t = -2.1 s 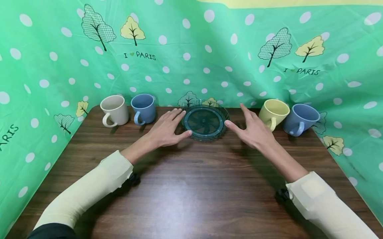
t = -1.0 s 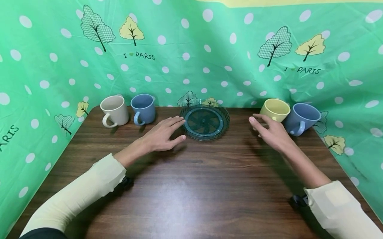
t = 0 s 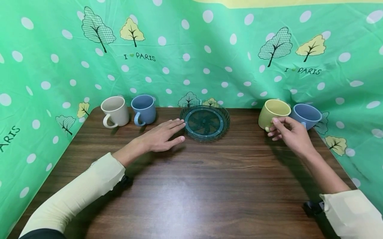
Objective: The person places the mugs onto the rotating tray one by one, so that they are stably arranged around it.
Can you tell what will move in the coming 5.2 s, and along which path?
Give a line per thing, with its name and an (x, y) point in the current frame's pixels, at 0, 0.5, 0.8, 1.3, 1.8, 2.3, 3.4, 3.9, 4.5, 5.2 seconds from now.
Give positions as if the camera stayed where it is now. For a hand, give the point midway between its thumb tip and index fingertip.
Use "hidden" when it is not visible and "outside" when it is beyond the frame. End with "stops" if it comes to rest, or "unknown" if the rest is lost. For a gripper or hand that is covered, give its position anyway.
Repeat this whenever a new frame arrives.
yellow mug: (274, 114) (274, 114) (274, 114) (274, 114) (274, 114) (274, 113) (265, 114) (258, 112) (253, 110) (246, 107)
right hand: (280, 122) (285, 122) (285, 122) (279, 123) (275, 123) (274, 124) (273, 127) (267, 124) (263, 123) (256, 121)

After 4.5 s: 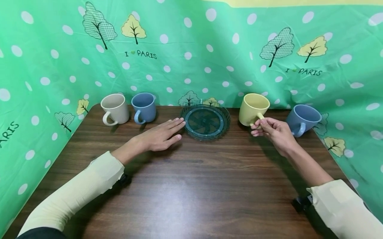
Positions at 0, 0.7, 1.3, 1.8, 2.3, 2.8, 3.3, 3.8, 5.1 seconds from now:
yellow mug: (254, 110) (247, 106) (238, 104) (228, 106) (219, 110) (212, 114) (211, 114) (211, 114) (200, 118)
right hand: (263, 123) (257, 121) (249, 119) (240, 119) (233, 122) (226, 126) (225, 126) (225, 127) (217, 130)

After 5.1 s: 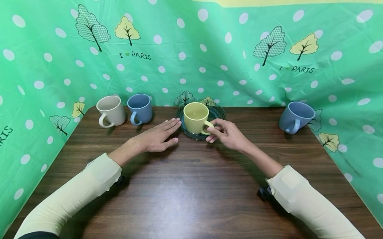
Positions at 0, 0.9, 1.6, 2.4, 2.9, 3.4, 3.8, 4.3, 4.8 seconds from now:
right hand: (213, 129) (212, 129) (231, 123) (267, 119) (279, 117) (292, 116) (301, 117) (307, 121) (307, 123)

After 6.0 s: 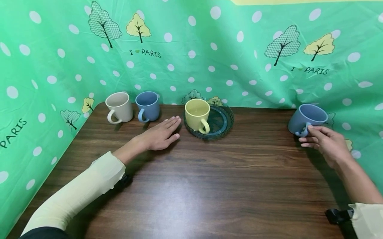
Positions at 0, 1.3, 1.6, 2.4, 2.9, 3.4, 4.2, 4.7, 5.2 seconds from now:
left hand: (185, 128) (193, 140) (196, 142) unknown

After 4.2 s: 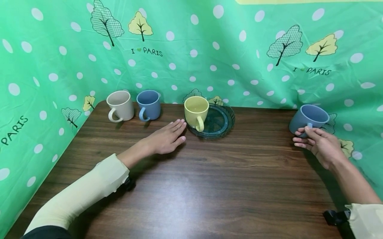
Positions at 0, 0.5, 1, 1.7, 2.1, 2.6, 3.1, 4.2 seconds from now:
left hand: (192, 131) (191, 130) (195, 138) (197, 139) (194, 136) (194, 137) (200, 145) unknown

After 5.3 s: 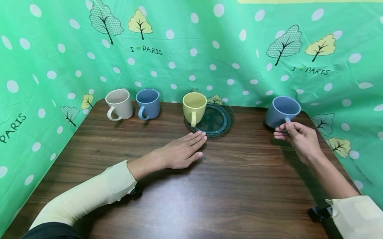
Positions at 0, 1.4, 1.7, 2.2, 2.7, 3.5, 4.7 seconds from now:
blue mug: (282, 112) (261, 110) (255, 109) (248, 108) (243, 108) (234, 109) (219, 113)
right hand: (290, 125) (270, 125) (266, 125) (260, 124) (255, 123) (247, 124) (236, 126)

